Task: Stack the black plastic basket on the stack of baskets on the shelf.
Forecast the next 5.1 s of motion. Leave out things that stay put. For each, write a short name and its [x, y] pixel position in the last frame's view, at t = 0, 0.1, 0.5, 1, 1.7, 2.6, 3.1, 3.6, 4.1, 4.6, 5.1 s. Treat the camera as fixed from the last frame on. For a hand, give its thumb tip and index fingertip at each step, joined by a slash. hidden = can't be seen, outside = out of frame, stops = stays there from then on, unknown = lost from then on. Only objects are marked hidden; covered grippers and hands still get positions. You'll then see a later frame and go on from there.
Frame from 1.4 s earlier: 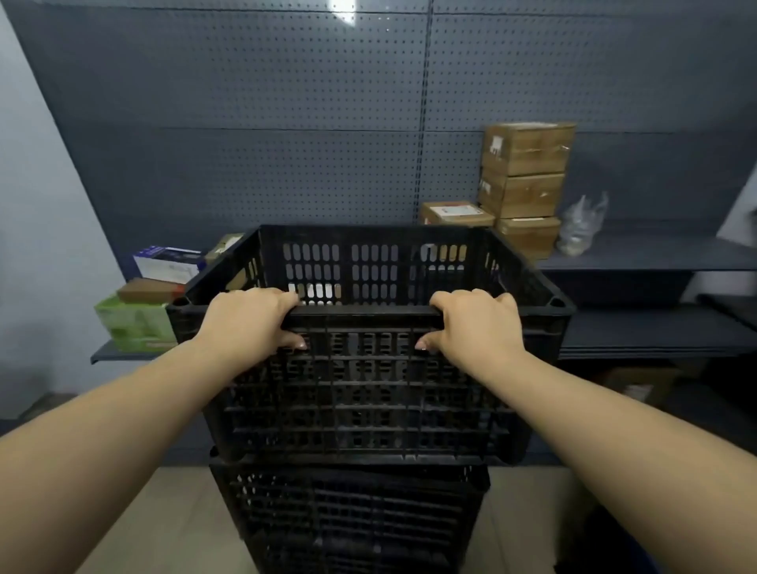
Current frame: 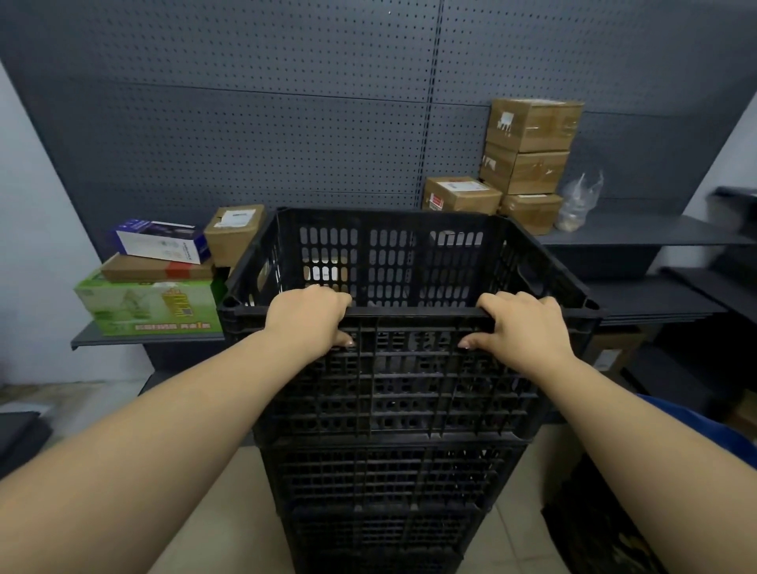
black plastic basket: [402, 331] [403, 331] [404, 331] [402, 323] [323, 317] [85, 316] [27, 296] outside outside [18, 272] [22, 266]
stack of black plastic baskets: [388, 507] [388, 507] [388, 507] [388, 507] [343, 492] [198, 504] [145, 487] [120, 478] [121, 476] [129, 463] [129, 453]
left hand: [355, 333]/[337, 313] [355, 332]/[337, 314] [376, 327]/[359, 289] [319, 317]/[292, 315] [238, 322]/[183, 349] outside outside outside outside outside outside
right hand: [455, 336]/[480, 316] [455, 336]/[481, 318] [460, 337]/[471, 301] [514, 316]/[517, 312] [428, 290]/[438, 296] [192, 273]/[230, 279] [107, 272]/[171, 284] [91, 286]/[150, 268] [88, 352]/[33, 250] [96, 312]/[54, 238] [98, 301]/[55, 234]

